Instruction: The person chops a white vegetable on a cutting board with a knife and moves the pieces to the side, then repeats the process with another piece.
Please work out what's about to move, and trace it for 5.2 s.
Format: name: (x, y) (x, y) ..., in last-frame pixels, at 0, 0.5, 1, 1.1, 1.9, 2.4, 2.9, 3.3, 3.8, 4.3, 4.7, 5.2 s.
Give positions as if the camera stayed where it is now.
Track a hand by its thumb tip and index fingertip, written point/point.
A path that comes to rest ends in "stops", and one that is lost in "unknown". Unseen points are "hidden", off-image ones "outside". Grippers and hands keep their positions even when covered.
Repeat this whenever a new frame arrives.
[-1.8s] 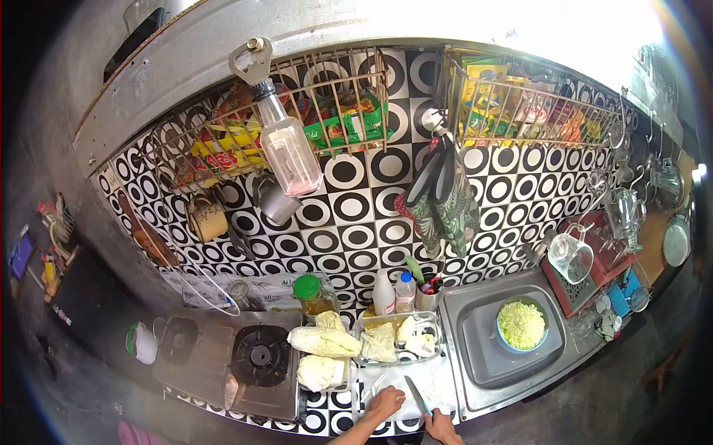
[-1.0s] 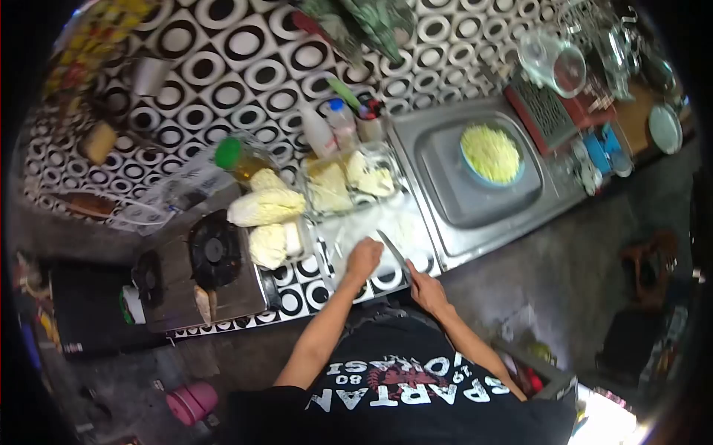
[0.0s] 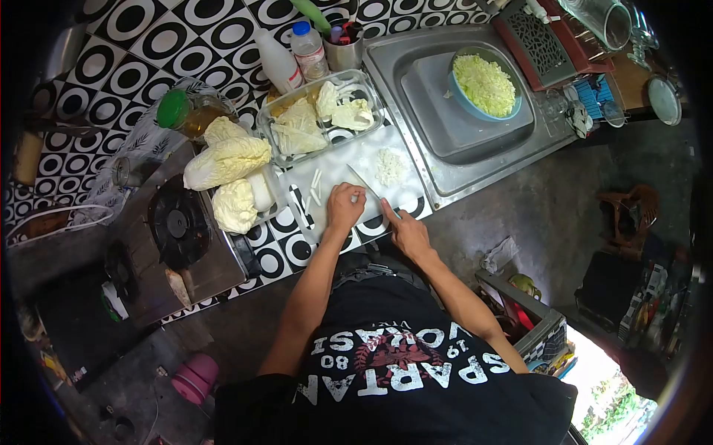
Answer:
knife with light blue handle: (372, 192) (368, 192) (372, 200) (368, 194) (358, 183) (359, 190) (363, 200) (362, 191) (380, 201) (382, 202) (376, 197) (375, 202)
white vegetable strip: (315, 197) (315, 197) (315, 197) (315, 197) (315, 197) (315, 197) (315, 197) (317, 201) (332, 202) (347, 203) (358, 203) (357, 204)
left hand: (362, 195)/(362, 193) (362, 195)/(362, 193) (361, 196)/(361, 194) (361, 197)/(361, 195) (360, 198)/(359, 195) (358, 198)/(358, 196) (340, 204)/(338, 195) (322, 199)/(318, 192) (325, 195)/(322, 194) (365, 200)/(364, 198) stops
right hand: (397, 230)/(383, 199) (392, 230)/(378, 202) (392, 238)/(379, 209) (387, 231)/(374, 202) (379, 223)/(368, 189) (381, 229)/(369, 198) (385, 238)/(372, 209) (387, 227)/(372, 199) (404, 240)/(394, 213) (406, 239)/(395, 211) (398, 236)/(387, 208) (398, 239)/(386, 212)

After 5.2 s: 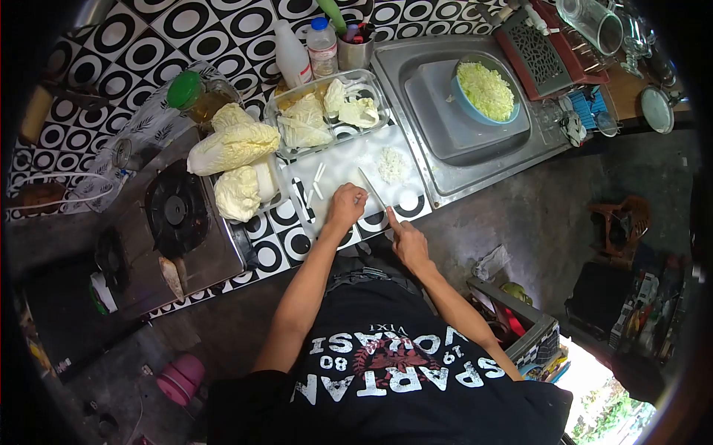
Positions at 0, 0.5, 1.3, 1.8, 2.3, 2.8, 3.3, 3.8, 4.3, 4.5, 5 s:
knife with light blue handle: (378, 198) (374, 193) (375, 199) (368, 189) (363, 181) (359, 178) (364, 186) (363, 187) (366, 180) (382, 190) (381, 174)
left hand: (364, 197)/(364, 194) (365, 197)/(364, 193) (364, 197)/(364, 194) (364, 197)/(363, 195) (363, 198)/(363, 194) (362, 198)/(363, 195) (363, 198)/(363, 195) (360, 198)/(362, 196) (343, 228)/(338, 214) (287, 337)/(280, 333) (305, 246)/(297, 244)
right hand: (399, 236)/(388, 208) (395, 230)/(383, 201) (396, 235)/(385, 209) (388, 229)/(377, 197) (382, 218)/(372, 187) (380, 215)/(369, 183) (383, 226)/(373, 196) (381, 226)/(372, 196) (386, 209)/(384, 179) (406, 220)/(401, 201) (406, 193)/(401, 185)

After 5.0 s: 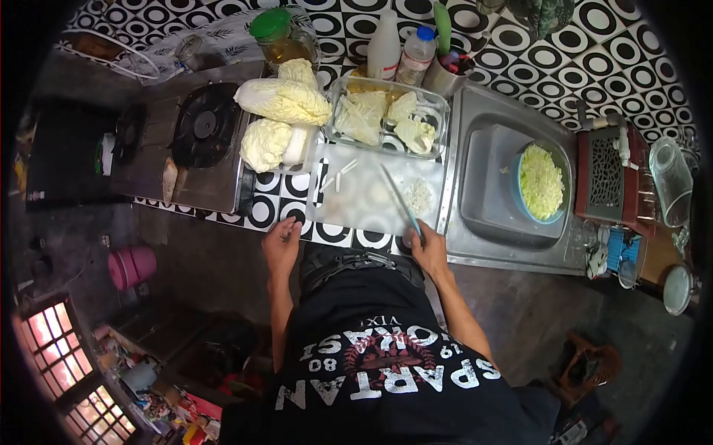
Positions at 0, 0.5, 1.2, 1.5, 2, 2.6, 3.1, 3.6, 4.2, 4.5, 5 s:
knife with light blue handle: (402, 201) (392, 209) (387, 220) (403, 221) (393, 228) (382, 225) (380, 221) (378, 220) (376, 206) (379, 206) (391, 205)
white vegetable strip: (348, 166) (348, 166) (366, 200) (380, 200) (374, 204) (373, 207) (374, 207) (374, 206) (373, 205) (374, 205) (369, 196)
left hand: (298, 224)/(293, 218) (340, 185)/(333, 177) (372, 204)/(370, 196) (384, 206)/(380, 197) (376, 205)/(374, 201) (374, 203)/(375, 204) (374, 203)/(375, 203) (374, 203)/(375, 203) (375, 199)/(375, 201) (374, 202)/(373, 202) (373, 201)/(370, 189)
right hand: (414, 232)/(414, 222) (400, 239)/(404, 241) (387, 249)/(393, 257) (396, 251)/(397, 259) (390, 258)/(391, 264) (382, 254)/(385, 261) (379, 251)/(385, 256) (376, 249)/(381, 255) (374, 231)/(379, 237) (379, 235)/(385, 242) (392, 237)/(395, 241)

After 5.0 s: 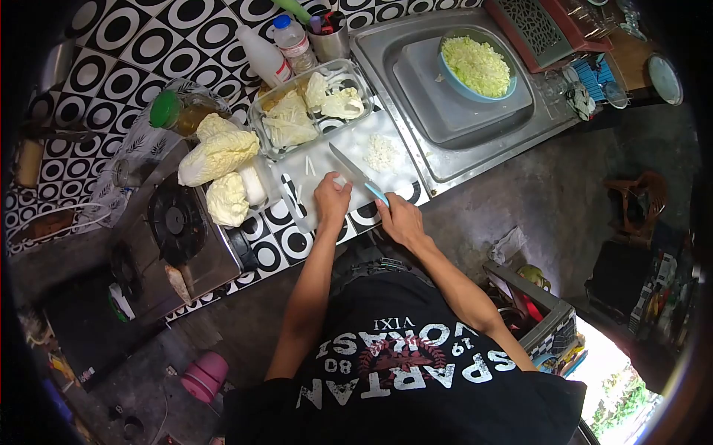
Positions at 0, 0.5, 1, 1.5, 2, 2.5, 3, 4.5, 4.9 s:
knife with light blue handle: (361, 176) (379, 180) (388, 184) (371, 197) (370, 177) (358, 168) (366, 180) (358, 174) (363, 186)
white vegetable strip: hidden hidden hidden (321, 185) (363, 186) (354, 195) stops
left hand: (346, 183)/(338, 176) (320, 190)/(319, 180) (357, 182)/(358, 178) (325, 182)/(319, 182) (365, 186)/(360, 184) (360, 190)/(361, 185) (356, 190)/(357, 186) stops
right hand: (380, 201)/(387, 203) (396, 205)/(401, 203) (401, 208)/(404, 209) (389, 216)/(395, 219) (389, 198)/(395, 203) (377, 191)/(387, 193) (381, 206)/(391, 209) (370, 196)/(381, 200) (378, 212)/(388, 214)

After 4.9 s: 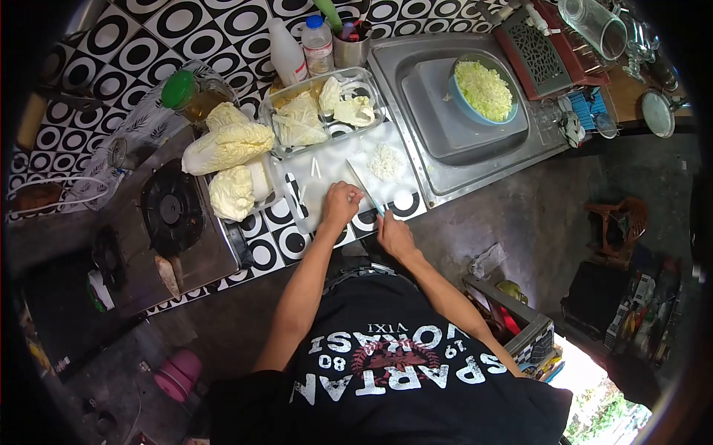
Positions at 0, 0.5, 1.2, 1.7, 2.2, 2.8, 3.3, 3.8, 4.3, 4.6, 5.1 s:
knife with light blue handle: (367, 192) (368, 193) (363, 191) (364, 192) (358, 184) (356, 181) (355, 185) (365, 197) (375, 184) (369, 183) (362, 177)
left hand: (360, 197)/(358, 195) (359, 197)/(358, 195) (357, 197)/(358, 195) (357, 197)/(358, 196) (354, 195)/(356, 193) (352, 197)/(355, 194) (354, 197)/(356, 194) (345, 189)/(345, 187) (339, 192)/(339, 187) (352, 190)/(355, 186) (352, 193)/(355, 189)
right hand: (379, 218)/(387, 222) (378, 218)/(386, 223) (373, 217)/(382, 222) (373, 217)/(382, 221) (367, 206)/(376, 210) (366, 203)/(375, 208) (365, 207)/(374, 212) (383, 218)/(391, 222) (389, 207)/(397, 212) (385, 205)/(395, 210) (376, 197)/(385, 201)

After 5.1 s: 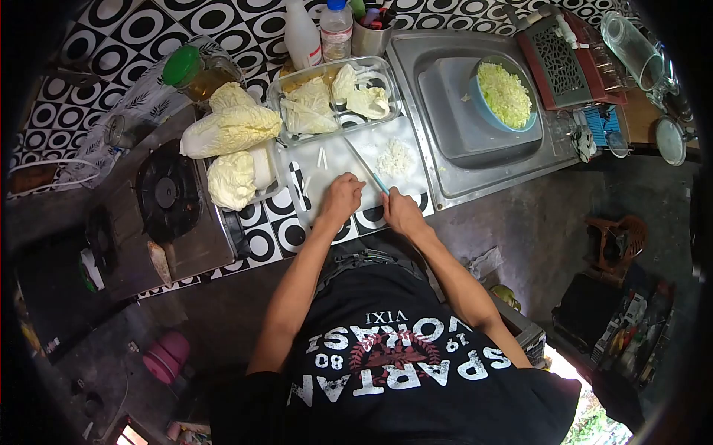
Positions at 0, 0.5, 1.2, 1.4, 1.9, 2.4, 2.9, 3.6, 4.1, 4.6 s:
knife with light blue handle: (371, 172) (367, 172) (367, 174) (373, 189) (370, 182) (364, 172) (363, 176) (362, 174) (361, 177) (365, 186)
right hand: (384, 195)/(393, 199) (379, 194)/(388, 199) (378, 197)/(387, 203) (382, 216)/(390, 220) (379, 209)/(388, 214) (372, 196)/(381, 202) (371, 201)/(380, 206) (371, 197)/(379, 203) (369, 200)/(379, 206) (373, 211)/(381, 217)

